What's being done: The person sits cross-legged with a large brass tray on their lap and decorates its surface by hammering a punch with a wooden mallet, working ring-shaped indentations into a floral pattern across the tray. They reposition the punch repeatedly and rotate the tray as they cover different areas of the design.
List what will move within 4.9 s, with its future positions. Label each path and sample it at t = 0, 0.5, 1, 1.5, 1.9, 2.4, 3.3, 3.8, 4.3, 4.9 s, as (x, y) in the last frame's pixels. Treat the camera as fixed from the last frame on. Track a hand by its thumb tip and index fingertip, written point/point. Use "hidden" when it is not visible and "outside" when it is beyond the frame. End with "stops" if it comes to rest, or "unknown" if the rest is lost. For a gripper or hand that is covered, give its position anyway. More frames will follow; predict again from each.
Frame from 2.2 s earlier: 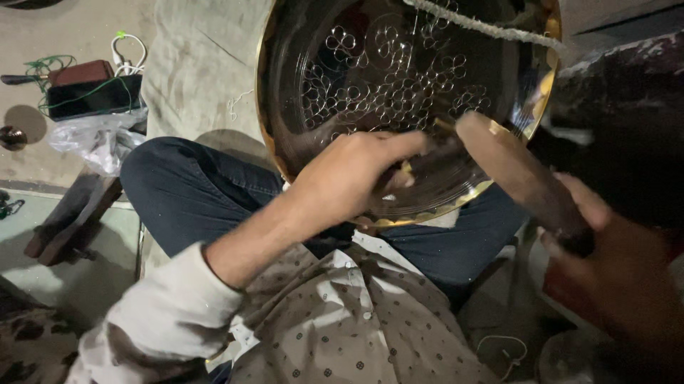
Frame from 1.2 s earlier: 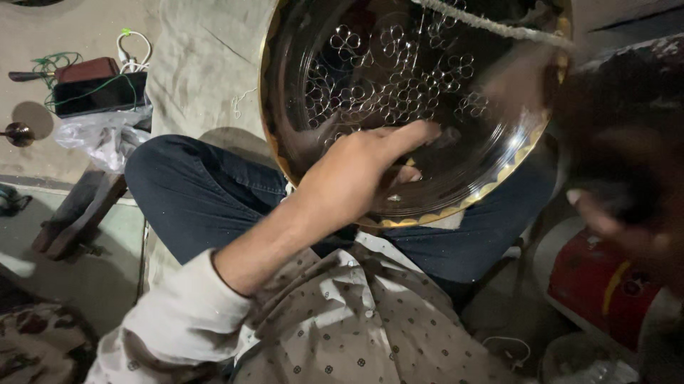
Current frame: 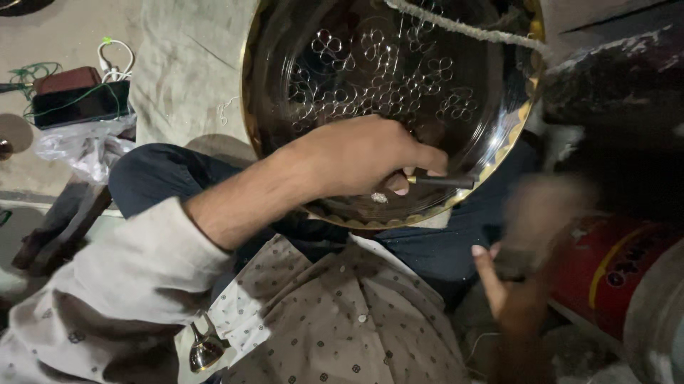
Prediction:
large dark brass tray with gold rim: (392, 85) (392, 85) (392, 85) (392, 85) (392, 85) (392, 85) (392, 85) (392, 85) (414, 87) (397, 91)
wooden mallet: (537, 222) (517, 152) (491, 120) (508, 117) (525, 159) (517, 223) (524, 159) (561, 150) (593, 111) (531, 211)
dark metal punch: (440, 181) (404, 138) (388, 125) (387, 132) (419, 153) (442, 190) (428, 149) (366, 112) (415, 134) (471, 168)
left hand: (412, 186)/(449, 171) (398, 170)/(410, 135) (394, 155)/(381, 124) (392, 163)/(395, 123) (393, 187)/(434, 144) (411, 190)/(456, 179) (403, 167)/(423, 138) (373, 146)/(369, 97) (421, 177)/(418, 129) (441, 187)/(478, 158)
right hand: (477, 250)/(519, 229) (546, 203)/(558, 165) (552, 162)/(548, 119) (565, 144)/(558, 101) (545, 211)/(550, 171) (469, 270)/(502, 259) (531, 213)/(560, 185) (491, 211)/(526, 174) (520, 147)/(578, 127) (486, 257)/(521, 240)

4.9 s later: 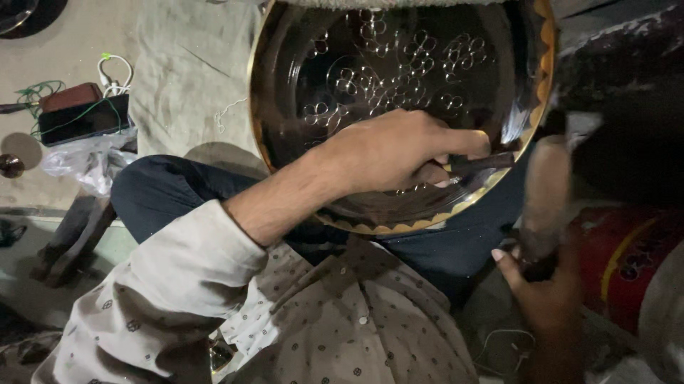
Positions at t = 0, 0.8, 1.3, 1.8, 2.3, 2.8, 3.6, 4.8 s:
wooden mallet: (545, 205) (613, 266) (545, 201) (596, 94) (624, 162) (559, 219) (550, 187) (539, 197)
dark metal punch: (479, 163) (480, 180) (468, 158) (421, 136) (458, 145) (468, 174) (453, 163) (453, 166)
left hand: (449, 185)/(486, 153) (452, 193)/(496, 170) (432, 172)/(472, 141) (414, 164)/(416, 130) (439, 171)/(461, 133) (436, 179)/(479, 163) (419, 180)/(447, 150) (428, 185)/(458, 155)
right hand: (500, 254)/(536, 235) (513, 260)/(539, 259) (537, 249)/(566, 227) (571, 189)/(566, 151) (571, 230)/(609, 185) (513, 258)/(553, 231) (534, 230)/(555, 209) (535, 248)/(561, 225)

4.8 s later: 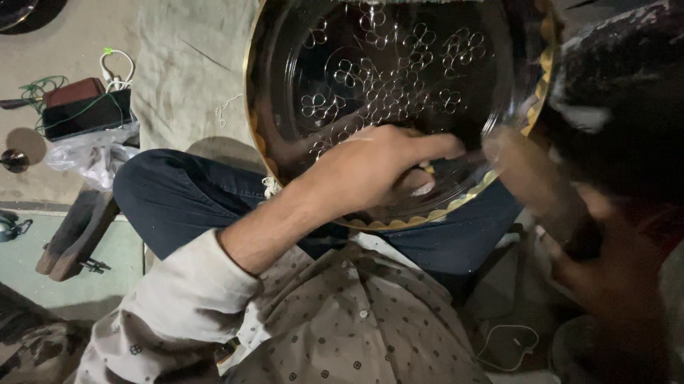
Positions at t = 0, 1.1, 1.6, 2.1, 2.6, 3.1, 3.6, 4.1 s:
large dark brass tray with gold rim: (400, 85) (400, 85) (400, 85) (400, 85) (400, 85) (400, 85) (400, 85) (416, 95)
wooden mallet: (543, 192) (530, 187) (595, 92) (568, 189) (577, 221) (513, 238) (430, 262) (424, 245)
dark metal punch: (455, 161) (443, 162) (403, 148) (437, 163) (455, 185) (460, 200) (185, 166) (299, 154)
left hand: (430, 180)/(460, 149) (420, 180)/(443, 151) (404, 174)/(396, 151) (425, 189)/(447, 154) (419, 200)/(462, 174) (416, 189)/(467, 184) (236, 186)/(218, 161) (313, 162)/(296, 130)
right hand: (539, 243)/(565, 220) (533, 230)/(567, 202) (565, 192)/(568, 137) (556, 248)/(581, 224) (495, 258)/(522, 240) (477, 268)/(502, 261) (460, 276)/(464, 251) (545, 89)/(573, 52)

